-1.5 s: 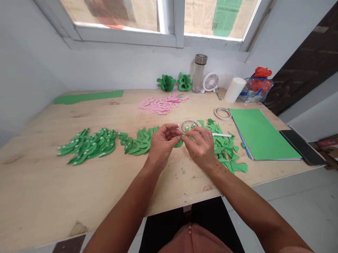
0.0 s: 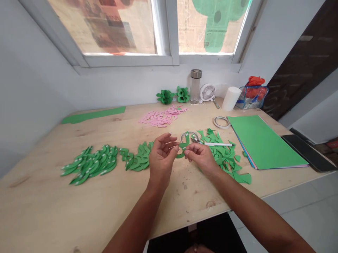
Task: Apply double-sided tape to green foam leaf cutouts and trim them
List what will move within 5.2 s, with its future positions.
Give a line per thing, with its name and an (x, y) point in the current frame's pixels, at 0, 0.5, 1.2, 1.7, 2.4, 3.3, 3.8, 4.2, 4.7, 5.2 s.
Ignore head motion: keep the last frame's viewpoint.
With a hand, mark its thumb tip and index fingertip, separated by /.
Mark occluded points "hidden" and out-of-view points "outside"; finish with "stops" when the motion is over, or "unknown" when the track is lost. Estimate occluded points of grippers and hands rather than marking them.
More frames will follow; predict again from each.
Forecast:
right hand: (183, 152)/(185, 154) (184, 152)/(185, 155) (186, 150)/(189, 151) (187, 149)/(187, 149) (187, 151)/(188, 153) (185, 150)/(187, 152) (185, 151)/(187, 153) (185, 151)/(187, 153) (185, 150)/(188, 153) (188, 147)/(188, 152)

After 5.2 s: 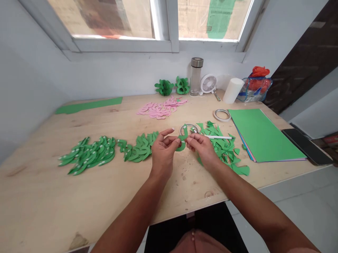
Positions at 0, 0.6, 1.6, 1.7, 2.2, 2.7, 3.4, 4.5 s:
green foam leaf cutout: (183, 140) (183, 141) (183, 140) (183, 141) (186, 140) (192, 133) (190, 131) (193, 133)
left hand: (181, 139)/(174, 131) (181, 140)/(174, 131) (181, 140)/(174, 131) (182, 141)/(174, 131) (183, 141)/(176, 132) (185, 142)/(178, 133) (186, 142)/(185, 135) (187, 145)/(191, 140)
right hand: (187, 139)/(188, 144) (184, 141)/(188, 146) (186, 138)/(186, 146) (184, 141)/(188, 147) (184, 143)/(192, 147) (191, 136)/(196, 141) (191, 138)/(189, 139) (190, 138)/(193, 141)

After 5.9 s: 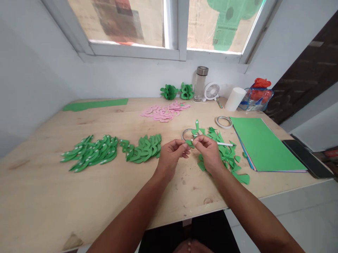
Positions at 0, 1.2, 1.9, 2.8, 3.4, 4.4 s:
green foam leaf cutout: (194, 135) (190, 142) (192, 143) (193, 141) (193, 136) (192, 135)
right hand: (193, 142)/(195, 145) (189, 145)/(190, 148) (189, 146)/(190, 148) (189, 147)/(190, 150) (192, 144)/(190, 147) (197, 138)/(196, 137)

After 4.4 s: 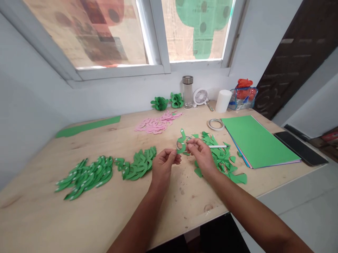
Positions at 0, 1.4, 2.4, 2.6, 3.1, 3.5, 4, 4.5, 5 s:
green foam leaf cutout: (183, 143) (184, 145) (172, 155) stops
left hand: (177, 151)/(177, 154) (184, 155)/(184, 152) (177, 155)/(175, 150) stops
right hand: (188, 145)/(187, 145) (183, 151)/(189, 157) (176, 161)/(185, 165) (184, 150)/(186, 156) (199, 137)/(198, 137) (194, 137)/(192, 137) (193, 139)/(192, 140) (191, 140)/(190, 141) (190, 140)/(190, 142)

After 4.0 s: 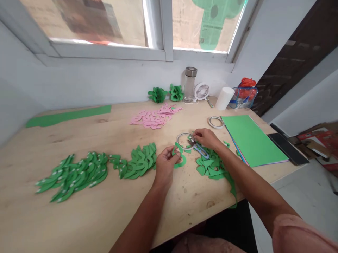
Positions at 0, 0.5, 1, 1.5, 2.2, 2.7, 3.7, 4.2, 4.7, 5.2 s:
right hand: (196, 138)/(193, 138) (193, 138)/(191, 139) (192, 138)/(192, 140) (182, 146)/(184, 149) (182, 149)/(184, 151) (182, 149)/(183, 150) (182, 151)/(184, 152) (183, 152)/(184, 154) stops

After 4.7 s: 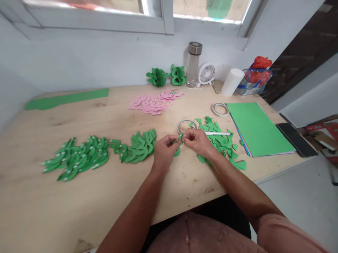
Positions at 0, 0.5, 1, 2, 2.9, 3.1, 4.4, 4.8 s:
green foam leaf cutout: (178, 145) (178, 144) (179, 144) (179, 144) (175, 136) (175, 137) (176, 141) (176, 141)
left hand: (182, 141)/(181, 141) (181, 141)/(180, 141) (182, 140)/(180, 142) (183, 140)/(180, 139) (176, 138)/(174, 139) (177, 139)/(175, 140) stops
right hand: (184, 141)/(184, 142) (183, 140)/(184, 143) (183, 138)/(184, 143) (181, 137)/(185, 141) (198, 126)/(197, 128) (198, 129)/(197, 129) (198, 131)/(194, 131) (197, 131)/(195, 132)

